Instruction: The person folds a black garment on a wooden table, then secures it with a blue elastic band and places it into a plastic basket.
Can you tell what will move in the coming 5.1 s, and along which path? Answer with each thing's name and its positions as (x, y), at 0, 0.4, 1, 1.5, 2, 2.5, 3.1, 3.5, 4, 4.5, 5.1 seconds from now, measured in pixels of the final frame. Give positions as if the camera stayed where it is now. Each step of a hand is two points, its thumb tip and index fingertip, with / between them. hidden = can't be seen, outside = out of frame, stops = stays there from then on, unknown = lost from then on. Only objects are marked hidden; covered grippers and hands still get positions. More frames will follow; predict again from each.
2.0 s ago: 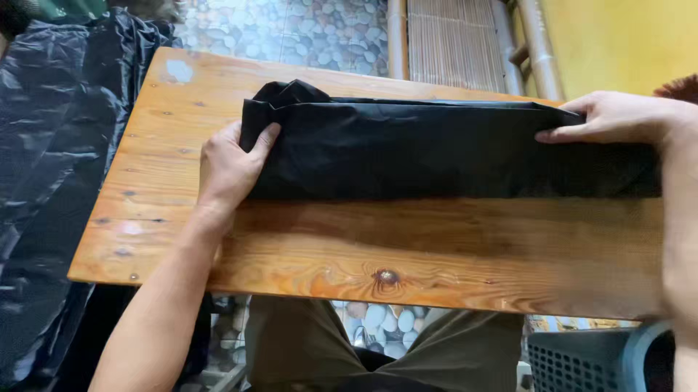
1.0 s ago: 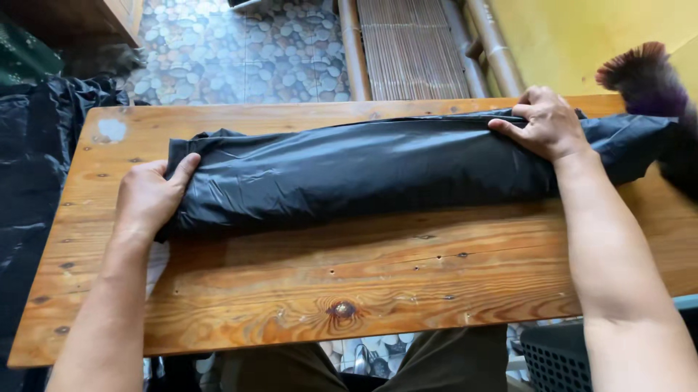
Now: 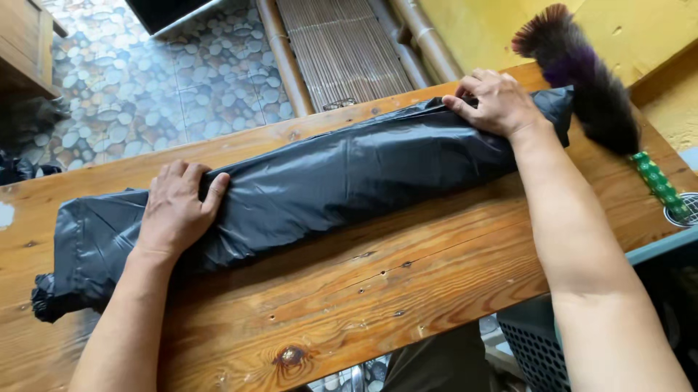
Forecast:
black garment: (338, 180) (327, 183) (328, 185) (325, 182) (324, 183) (327, 178) (331, 177) (335, 178) (330, 181) (334, 177) (336, 176)
left hand: (224, 180)/(208, 176) (213, 177)/(203, 180) (219, 181)/(205, 185) (338, 126)/(325, 132) (340, 129)/(328, 131) (261, 182)/(249, 156) (129, 215)/(121, 190) (134, 217)/(125, 192) stops
right hand: (444, 100)/(458, 100) (444, 100)/(464, 106) (442, 105)/(468, 110) (442, 104)/(469, 110) (377, 130)/(375, 101) (354, 163)/(350, 132) (358, 162)/(354, 131) (381, 148)/(374, 123) (455, 119)/(454, 99) (452, 122)/(453, 102) (462, 115)/(452, 98)

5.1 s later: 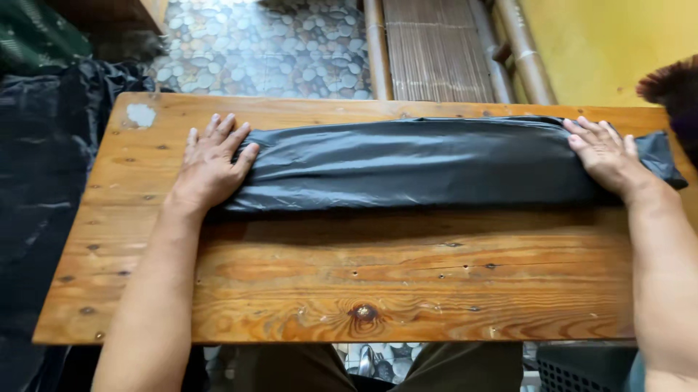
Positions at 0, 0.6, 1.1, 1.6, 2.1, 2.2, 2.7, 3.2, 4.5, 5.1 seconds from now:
black garment: (431, 166) (424, 166) (418, 165) (422, 166) (407, 165) (407, 165) (406, 164) (404, 164) (402, 168) (411, 164)
left hand: (256, 149)/(249, 127) (259, 146)/(251, 128) (262, 144)/(253, 125) (255, 168)/(229, 134) (248, 183)/(236, 154) (258, 164)/(237, 141) (454, 132)/(431, 122) (446, 131)/(437, 122) (496, 122)/(480, 122) (241, 152)/(226, 126)
right hand: (573, 140)/(565, 121) (284, 171)/(288, 138) (271, 174)/(275, 145) (270, 174)/(275, 145) (462, 142)/(472, 109) (549, 132)/(567, 102) (566, 142)/(569, 122) (561, 145)/(560, 132) (521, 141)/(518, 126) (522, 145)/(517, 124)

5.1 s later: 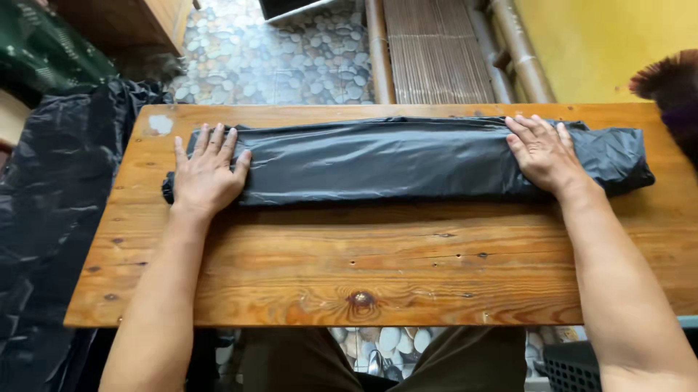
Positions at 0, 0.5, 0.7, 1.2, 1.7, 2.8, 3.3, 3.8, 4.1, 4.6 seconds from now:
black garment: (406, 161) (407, 158) (403, 156) (400, 158) (392, 159) (421, 155) (440, 156) (447, 155) stops
left hand: (248, 152)/(234, 130) (240, 151)/(230, 131) (243, 150)/(234, 132) (245, 149)/(234, 129) (200, 184)/(165, 198) (262, 180)/(230, 138) (276, 183)/(295, 153) (290, 154)/(286, 125) (316, 144)/(310, 126) (315, 154)/(311, 130)
right hand: (511, 139)/(507, 121) (518, 124)/(512, 116) (410, 135)/(415, 104) (246, 181)/(252, 152) (246, 180)/(253, 152) (266, 162)/(256, 147) (334, 111)/(335, 96) (299, 163)/(301, 135) (312, 164)/(305, 136) (292, 141)/(301, 117)

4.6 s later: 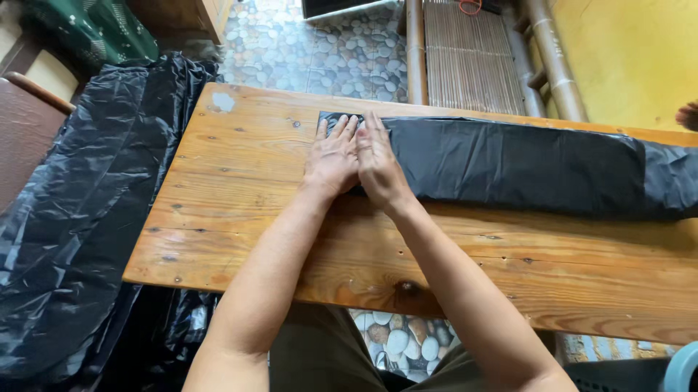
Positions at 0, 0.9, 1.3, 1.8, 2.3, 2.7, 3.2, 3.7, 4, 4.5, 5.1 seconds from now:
black garment: (502, 163) (513, 165) (521, 166) (530, 167) (545, 170) stops
left hand: (369, 148)/(364, 126) (353, 150)/(330, 144) (391, 158)/(360, 143) (379, 167)/(361, 146) (394, 178)/(407, 142) (408, 179)/(422, 151) (430, 160)/(423, 158) (444, 148)/(438, 130) (446, 147)/(440, 128) (444, 149)/(440, 124) (445, 160)/(445, 137)
right hand: (358, 132)/(364, 111) (366, 144)/(367, 121) (385, 143)/(379, 120) (412, 155)/(414, 125) (461, 124)/(444, 121) (445, 149)/(461, 125) (442, 156)/(444, 133) (442, 154)/(446, 134) (449, 155)/(453, 130) (445, 172)/(448, 139) (482, 163)/(489, 133)

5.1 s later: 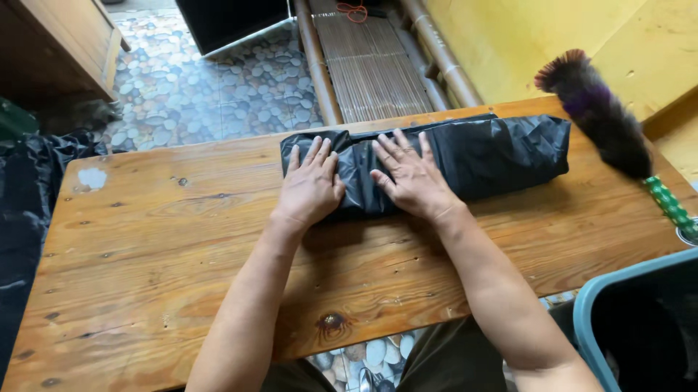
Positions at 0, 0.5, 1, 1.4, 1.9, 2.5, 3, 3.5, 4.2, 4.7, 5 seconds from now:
black garment: (431, 166) (427, 164) (423, 164) (422, 160) (425, 160) (427, 157) (420, 156) (363, 168) (354, 172) stops
left hand: (340, 179)/(337, 156) (365, 172)/(349, 154) (390, 183)/(389, 157) (389, 183)/(388, 156) (384, 186)/(385, 148) (381, 174)/(366, 175) (377, 168)/(363, 173) (370, 178)/(358, 173) (323, 152)/(326, 157) (290, 154)/(299, 163) (304, 154)/(310, 164)
right hand: (372, 174)/(373, 144) (410, 157)/(413, 137) (469, 130)/(482, 102) (518, 148)/(535, 158) (483, 147)/(486, 144) (470, 158)/(482, 153) (457, 164)/(480, 150) (412, 197)/(411, 148) (387, 193)/(365, 144) (368, 214)/(341, 179) (362, 216)/(336, 180)

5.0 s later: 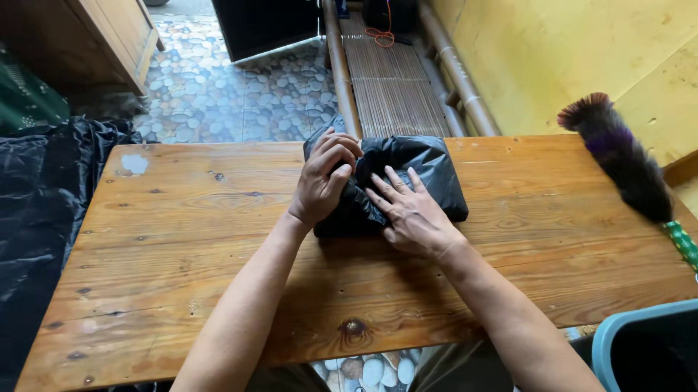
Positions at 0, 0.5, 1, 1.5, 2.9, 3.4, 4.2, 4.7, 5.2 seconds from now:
left hand: (351, 162)/(352, 172) (355, 163)/(355, 173) (387, 180)/(379, 181) (352, 163)/(357, 178) (381, 179)/(375, 170) (382, 179)/(375, 178) (375, 193)/(375, 173) (386, 203)/(375, 176) (386, 204)/(375, 176)
right hand: (388, 228)/(367, 191) (362, 225)/(356, 202) (358, 230)/(370, 215) (353, 209)/(353, 199) (395, 210)/(400, 146) (381, 203)/(384, 181) (385, 197)/(393, 170) (395, 184)/(397, 163) (386, 175)/(393, 154)

